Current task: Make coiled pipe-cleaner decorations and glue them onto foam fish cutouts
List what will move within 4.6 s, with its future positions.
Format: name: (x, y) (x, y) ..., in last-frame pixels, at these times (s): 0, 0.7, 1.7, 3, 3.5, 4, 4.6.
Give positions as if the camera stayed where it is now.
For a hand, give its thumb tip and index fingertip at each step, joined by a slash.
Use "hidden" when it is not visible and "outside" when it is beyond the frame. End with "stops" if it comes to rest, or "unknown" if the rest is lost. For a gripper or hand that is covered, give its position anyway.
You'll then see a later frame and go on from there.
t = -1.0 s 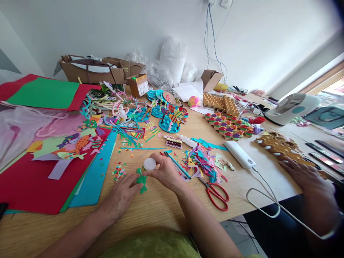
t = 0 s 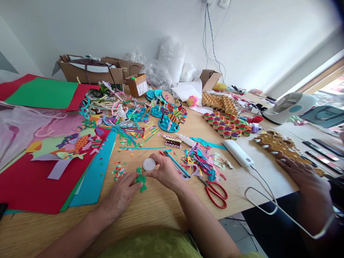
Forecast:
white glue bottle: (149, 166) (147, 166) (165, 157) (193, 129) stops
yellow coiled pipe cleaner: (172, 143) (172, 143) (172, 143) (172, 143) (172, 143) (163, 153) (148, 170)
right hand: (140, 176)/(148, 171) (139, 175)/(147, 170) (173, 152)/(172, 151) (196, 124)/(197, 123) (177, 139)/(173, 139) (179, 135)/(176, 136) (157, 170)/(149, 171)

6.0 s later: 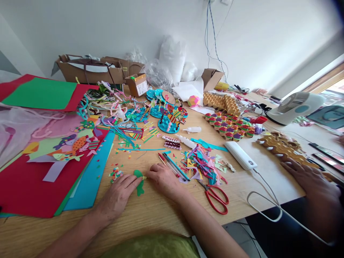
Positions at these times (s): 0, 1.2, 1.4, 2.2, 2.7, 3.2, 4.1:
right hand: (150, 177)/(146, 177) (145, 181)/(144, 182) stops

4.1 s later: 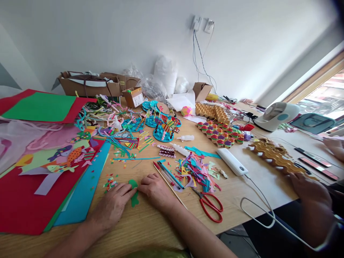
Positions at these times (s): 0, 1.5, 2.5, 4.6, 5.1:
green foam fish cutout: (134, 192) (134, 192) (130, 184) hidden (15, 188)
yellow coiled pipe cleaner: (137, 188) (134, 189) (133, 183) hidden (22, 194)
left hand: (123, 195)/(140, 189) (119, 198)/(137, 189) (136, 183)/(136, 172) unknown
right hand: (139, 192)/(141, 192) (141, 189)/(139, 191) (141, 187)/(136, 186) (147, 181)/(142, 180) (146, 182)/(141, 182)

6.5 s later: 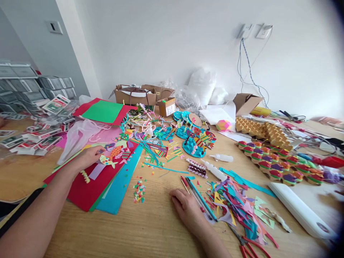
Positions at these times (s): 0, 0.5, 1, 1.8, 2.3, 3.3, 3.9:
pale green polka-dot foam fish: (106, 161) (106, 157) (159, 187) (154, 188) (126, 150) (123, 144) (123, 144)
left hand: (100, 155)/(105, 153) (101, 150)/(104, 145) (150, 178)/(159, 175) (148, 182)/(155, 181) (123, 146)/(127, 146) (127, 158)/(128, 154) (112, 149)/(116, 145)
right hand: (174, 197)/(168, 199) (174, 197)/(168, 199) (164, 198)/(164, 192) (163, 195)/(163, 194) (168, 198)/(166, 197) (169, 201)/(164, 203) (169, 201)/(163, 202)

